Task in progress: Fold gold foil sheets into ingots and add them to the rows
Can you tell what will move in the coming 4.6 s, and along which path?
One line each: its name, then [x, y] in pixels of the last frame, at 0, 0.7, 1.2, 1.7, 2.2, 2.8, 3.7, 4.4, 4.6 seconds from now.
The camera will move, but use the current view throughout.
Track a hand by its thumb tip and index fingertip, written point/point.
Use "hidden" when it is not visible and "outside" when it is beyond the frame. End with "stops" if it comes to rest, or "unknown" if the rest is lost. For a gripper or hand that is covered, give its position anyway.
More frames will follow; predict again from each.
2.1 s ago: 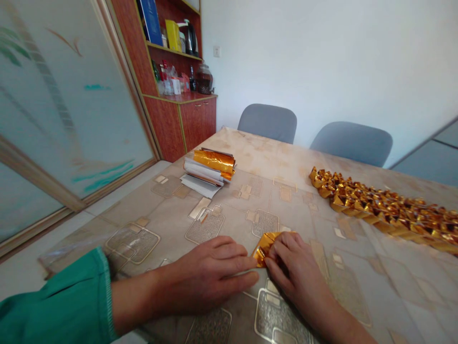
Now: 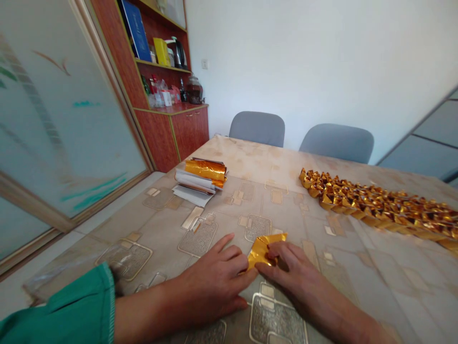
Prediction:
folded gold foil sheet: [263, 250] [267, 250] [265, 254] [262, 252] [267, 252] [264, 269] [269, 259] stops
left hand: [247, 306]/[259, 274] [261, 265]/[258, 258] [258, 265]/[262, 249] [255, 261]/[266, 235] [259, 253]/[252, 258] [256, 289]/[259, 277] [250, 288]/[266, 271] [249, 292]/[262, 277] [253, 291]/[263, 276]
right hand: [271, 276]/[255, 268] [285, 268]/[267, 252] [283, 253]/[271, 231] [270, 238]/[267, 237] [275, 248]/[275, 254] [273, 283]/[270, 286] [275, 257]/[275, 262] stops

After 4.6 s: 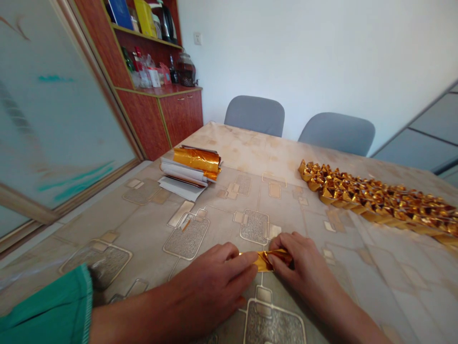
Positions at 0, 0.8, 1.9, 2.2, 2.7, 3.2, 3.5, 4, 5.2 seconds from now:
folded gold foil sheet: [263, 261] [258, 261] [255, 261] [257, 269] [268, 251] [280, 247] [278, 253] [279, 251] [263, 258]
left hand: [248, 294]/[259, 278] [243, 297]/[261, 273] [249, 263]/[249, 257] [255, 263]/[258, 258] [257, 246]/[254, 257] [277, 252]/[269, 252] [276, 272]/[265, 265] [268, 256]/[268, 257] [265, 243]/[245, 228]
right hand: [272, 256]/[272, 260] [267, 253]/[265, 258] [265, 255]/[260, 255] [263, 254]/[266, 264] [297, 236]/[297, 242] [292, 252]/[279, 252] [292, 263]/[282, 263] [300, 258]/[296, 262] [284, 289]/[266, 280]

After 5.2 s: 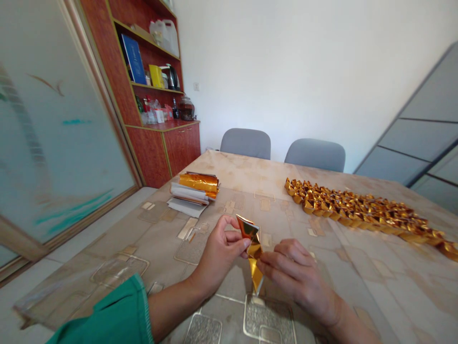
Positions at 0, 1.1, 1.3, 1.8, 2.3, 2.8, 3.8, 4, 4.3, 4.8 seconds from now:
folded gold foil sheet: [253, 251] [255, 234] [256, 235] [251, 234] [256, 234] [258, 236] stops
left hand: [255, 240]/[240, 232] [256, 245]/[251, 231] [256, 242]/[253, 231] [249, 229]/[237, 212] [257, 243]/[239, 211] [259, 245]/[242, 214] [259, 242]/[257, 233] [260, 243]/[258, 234] [260, 242]/[258, 236] [262, 247]/[258, 235]
right hand: [268, 269]/[257, 268] [262, 247]/[263, 258] [263, 245]/[265, 257] [261, 258]/[255, 243] [265, 246]/[270, 261] [264, 251]/[266, 262] [261, 248]/[266, 259] [261, 247]/[266, 260] [258, 251]/[260, 261] [259, 254]/[259, 263]

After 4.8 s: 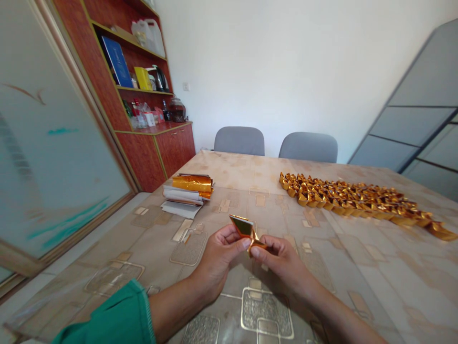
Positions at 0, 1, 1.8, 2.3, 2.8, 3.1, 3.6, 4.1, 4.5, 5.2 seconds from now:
folded gold foil sheet: [250, 234] [249, 243] [261, 244] [259, 266] [249, 252] [251, 251] [248, 241] [249, 244] [249, 240] [252, 235]
left hand: [255, 242]/[252, 231] [252, 246]/[245, 228] [255, 243]/[256, 239] [262, 255]/[253, 260] [247, 237]/[244, 238] [248, 238]/[245, 240] [250, 239]/[243, 242] [248, 235]/[242, 239] [253, 241]/[243, 245] [254, 242]/[249, 243]
right hand: [252, 249]/[254, 258] [261, 255]/[246, 246] [262, 240]/[263, 241] [259, 239]/[265, 259] [261, 254]/[243, 247] [258, 257]/[243, 250] [253, 263]/[248, 262] [258, 255]/[246, 247] [254, 258]/[250, 260] [258, 243]/[260, 249]

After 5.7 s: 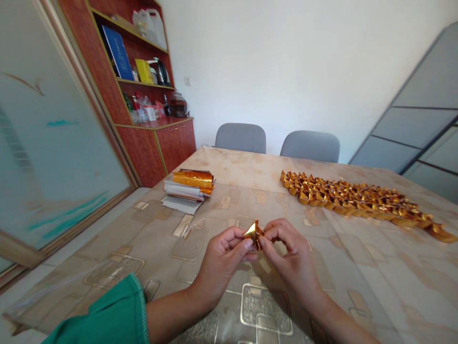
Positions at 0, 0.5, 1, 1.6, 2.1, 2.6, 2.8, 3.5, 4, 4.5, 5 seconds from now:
left hand: [258, 240]/[255, 242] [258, 240]/[252, 243] [259, 243]/[252, 243] [257, 241]/[251, 242] [252, 239]/[248, 240] [253, 239]/[246, 241] [254, 239]/[246, 241] [255, 240]/[246, 242] [253, 239]/[244, 241] [256, 239]/[249, 239] [253, 237]/[250, 240]
right hand: [262, 237]/[265, 249] [257, 242]/[260, 244] [255, 243]/[266, 241] [261, 240]/[265, 237] [259, 238]/[263, 245] [254, 245]/[255, 252] [255, 246]/[255, 252] [263, 235]/[265, 251] [255, 244]/[257, 250] [256, 244]/[261, 250] [259, 239]/[264, 243]

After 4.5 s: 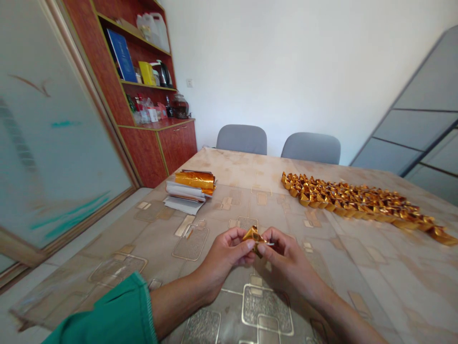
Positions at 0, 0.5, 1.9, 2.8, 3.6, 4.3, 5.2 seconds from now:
folded gold foil sheet: [255, 238] [259, 233] [262, 235] [264, 250] [264, 254] [264, 264] [256, 260]
left hand: [257, 240]/[250, 240] [254, 238]/[251, 241] [253, 241]/[250, 240] [260, 249]/[254, 250] [261, 250]/[258, 258] [257, 256]/[259, 243] [262, 257]/[254, 246]
right hand: [257, 244]/[262, 251] [260, 239]/[265, 244] [257, 243]/[259, 247] [269, 242]/[260, 249] [271, 244]/[266, 260] [269, 249]/[257, 257] [262, 250]/[258, 258]

